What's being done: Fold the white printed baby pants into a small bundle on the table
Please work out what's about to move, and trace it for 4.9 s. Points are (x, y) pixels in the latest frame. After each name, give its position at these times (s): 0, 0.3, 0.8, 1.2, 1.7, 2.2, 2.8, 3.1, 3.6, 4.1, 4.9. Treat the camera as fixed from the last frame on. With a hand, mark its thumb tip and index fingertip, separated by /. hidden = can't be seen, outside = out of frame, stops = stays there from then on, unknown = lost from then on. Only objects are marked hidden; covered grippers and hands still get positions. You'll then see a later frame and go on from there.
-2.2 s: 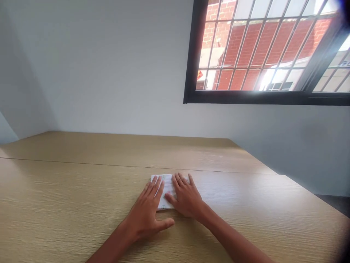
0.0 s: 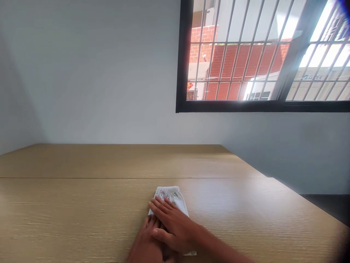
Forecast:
white printed baby pants: (171, 216) (170, 221) (172, 222) (173, 225) (172, 223) (172, 225) (172, 226) (172, 224) (173, 221) stops
right hand: (153, 237)/(149, 205) (176, 248)/(172, 209) outside/(169, 217) (176, 261)/(178, 214) (181, 256)/(177, 214) (180, 251)/(176, 215) (183, 242)/(178, 217) outside/(172, 254) (182, 240)/(183, 247) (181, 234)/(180, 234) (181, 246)/(178, 240)

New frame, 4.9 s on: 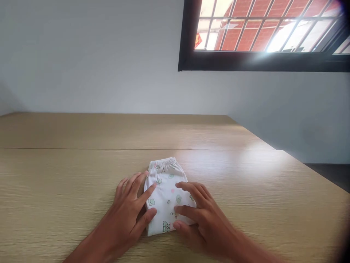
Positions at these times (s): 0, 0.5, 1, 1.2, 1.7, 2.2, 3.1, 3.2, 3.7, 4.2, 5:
left hand: (153, 208)/(158, 186) (164, 235)/(170, 203) (166, 247)/(175, 220) (164, 236)/(173, 211) (160, 224)/(169, 201) (162, 231)/(169, 198) (161, 250)/(172, 209) (161, 253)/(174, 212) (167, 246)/(172, 201) unknown
right hand: (177, 223)/(174, 216) (174, 221)/(166, 201) (179, 206)/(172, 190) (176, 219)/(170, 196) (176, 237)/(166, 212) (177, 238)/(166, 223) (179, 210)/(172, 198) (179, 208)/(173, 192) (176, 258)/(165, 234) (175, 251)/(164, 233) (176, 247)/(166, 233)

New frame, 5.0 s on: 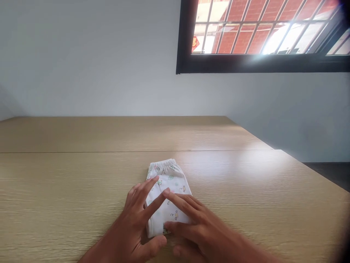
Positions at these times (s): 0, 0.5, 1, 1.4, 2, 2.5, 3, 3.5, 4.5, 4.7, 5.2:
left hand: (164, 235)/(166, 192) (164, 243)/(173, 206) (158, 233)/(168, 200) (162, 236)/(172, 207) (153, 224)/(166, 193) (158, 229)/(175, 223) (151, 231)/(171, 222) (146, 215)/(161, 211) (155, 197)/(155, 190) (155, 195)/(154, 189) (158, 203)/(150, 184)
right hand: (176, 248)/(166, 234) (175, 241)/(171, 240) (179, 237)/(172, 238) (180, 229)/(167, 206) (184, 226)/(187, 237) (183, 222)/(168, 205) (176, 225)/(175, 224) (178, 227)/(172, 214) (185, 187)/(182, 179) (185, 187)/(184, 177) (186, 188)/(186, 176)

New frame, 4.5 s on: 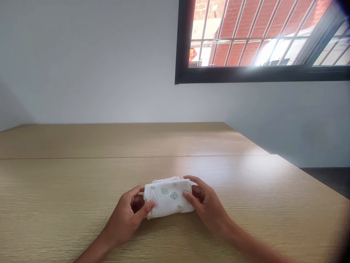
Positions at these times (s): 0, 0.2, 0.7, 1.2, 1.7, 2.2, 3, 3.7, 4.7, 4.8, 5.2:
left hand: (157, 197)/(156, 191) (156, 195)/(155, 189) (159, 203)/(151, 186) (157, 201)/(152, 189) (148, 202)/(146, 190) (160, 218)/(167, 215) (151, 210)/(148, 223) (145, 206)/(143, 219) (150, 202)/(133, 213) (149, 203)/(131, 213) (154, 211)/(164, 209)
right hand: (184, 188)/(182, 180) (185, 188)/(184, 178) (186, 189)/(186, 178) (186, 189)/(186, 178) (189, 198)/(186, 192) (181, 213)/(172, 214) (189, 213)/(186, 222) (192, 214)/(195, 225) (183, 215)/(177, 221) (183, 216)/(174, 218) (182, 215)/(172, 210)

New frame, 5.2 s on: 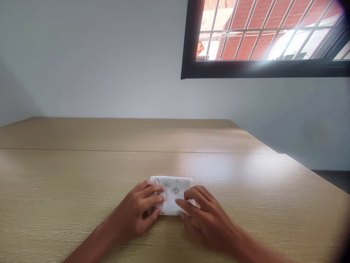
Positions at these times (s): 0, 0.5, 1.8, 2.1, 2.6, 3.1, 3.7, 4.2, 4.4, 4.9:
white printed baby pants: (171, 195) (169, 197) (170, 217) (173, 225) (172, 226) (175, 232) (173, 233) (191, 217) (188, 225) (188, 229)
left hand: (158, 205)/(168, 203) (159, 206)/(168, 208) (156, 216)/(166, 197) (151, 224)/(163, 210) (155, 230)/(168, 214) (161, 243)/(164, 230) (167, 237)/(156, 228) (154, 200)/(143, 213) (163, 221)/(173, 208) (170, 234)/(168, 235)
right hand: (186, 210)/(176, 204) (181, 221)/(166, 198) (186, 217)/(175, 212) (187, 207)/(178, 206) (181, 218)/(181, 212) (181, 217)/(193, 221) (184, 218)/(193, 221) (204, 190)/(211, 199) (198, 204)/(204, 211) (194, 211)/(195, 215)

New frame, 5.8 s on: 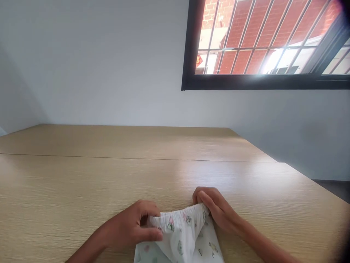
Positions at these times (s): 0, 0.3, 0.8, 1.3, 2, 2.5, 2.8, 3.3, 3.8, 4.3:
white printed baby pants: (179, 235) (176, 228) (180, 212) (184, 195) (184, 185) (185, 188) (183, 195) (164, 200) (165, 203) (163, 206)
left hand: (166, 236)/(152, 232) (160, 200)/(146, 210) unknown
right hand: (199, 189)/(201, 207) (197, 188)/(204, 200) unknown

